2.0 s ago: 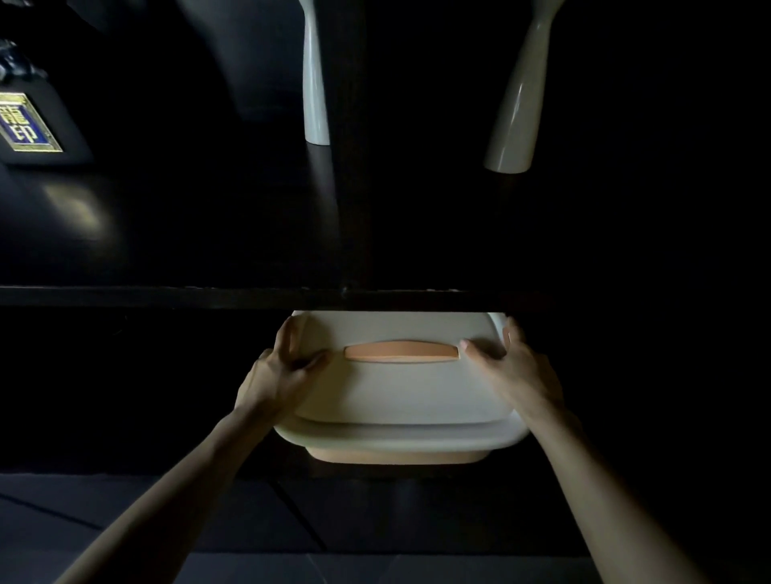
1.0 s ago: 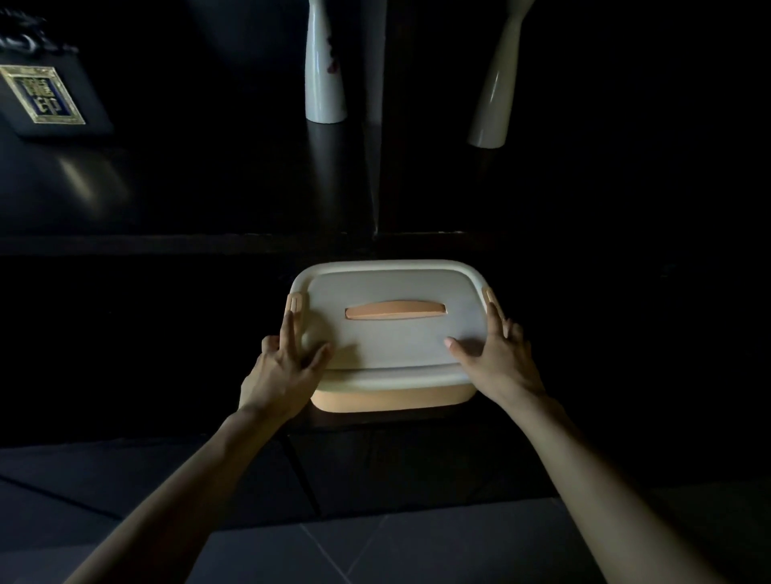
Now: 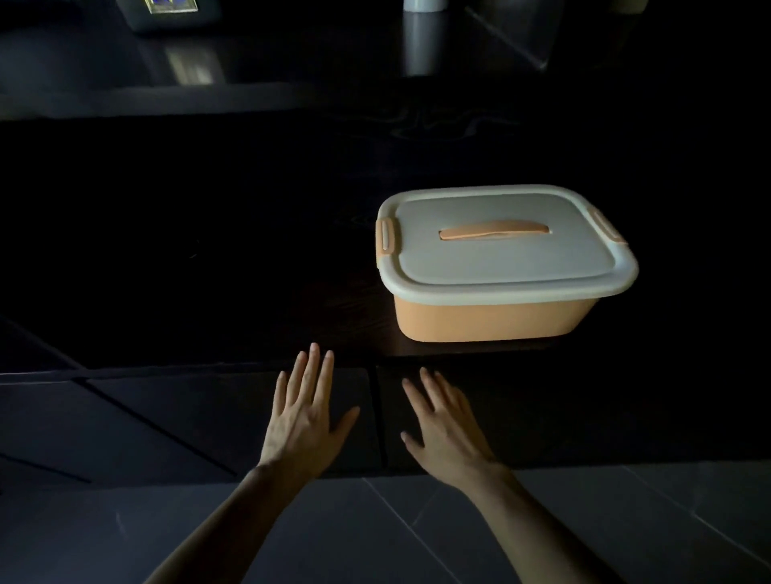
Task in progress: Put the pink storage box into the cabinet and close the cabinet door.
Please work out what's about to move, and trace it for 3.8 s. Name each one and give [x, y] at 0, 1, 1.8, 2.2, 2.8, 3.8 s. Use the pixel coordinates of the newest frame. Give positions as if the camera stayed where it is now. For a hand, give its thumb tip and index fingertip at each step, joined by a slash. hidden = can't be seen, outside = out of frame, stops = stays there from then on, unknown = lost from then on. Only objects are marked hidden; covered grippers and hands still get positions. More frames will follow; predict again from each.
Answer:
black cabinet door: [494, 415] [500, 428] [593, 539] [716, 562] [656, 477] [656, 477]
left hand: [357, 403]/[323, 350] [345, 401]/[320, 350] [411, 488]/[384, 414] [436, 482]/[413, 409] [410, 278]/[387, 234] [438, 260]/[383, 214]
right hand: [400, 424]/[404, 369] [376, 434]/[396, 392] outside/[612, 577] [635, 576]/[651, 532] [537, 282]/[554, 255] [528, 241]/[572, 200]

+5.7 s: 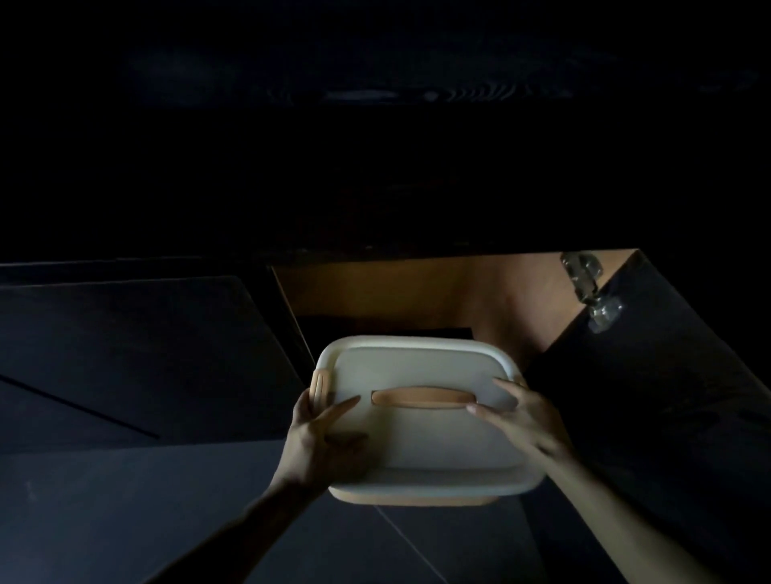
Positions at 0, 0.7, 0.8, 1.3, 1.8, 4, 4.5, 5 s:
pink storage box with white lid: [424, 418] [422, 401] [421, 399] [418, 394] [414, 376] [432, 362] stops
black cabinet door: [651, 427] [651, 427] [651, 427] [651, 427] [651, 427] outside [620, 519] [492, 437]
left hand: [359, 404]/[339, 385] [389, 411]/[380, 381] [389, 407]/[381, 379] [406, 430]/[402, 397] [402, 407]/[389, 364] [540, 304]/[446, 103] unknown
right hand: [464, 408]/[489, 380] [447, 394]/[466, 368] [445, 393]/[464, 367] [423, 422]/[430, 389] [422, 404]/[430, 361] outside unknown

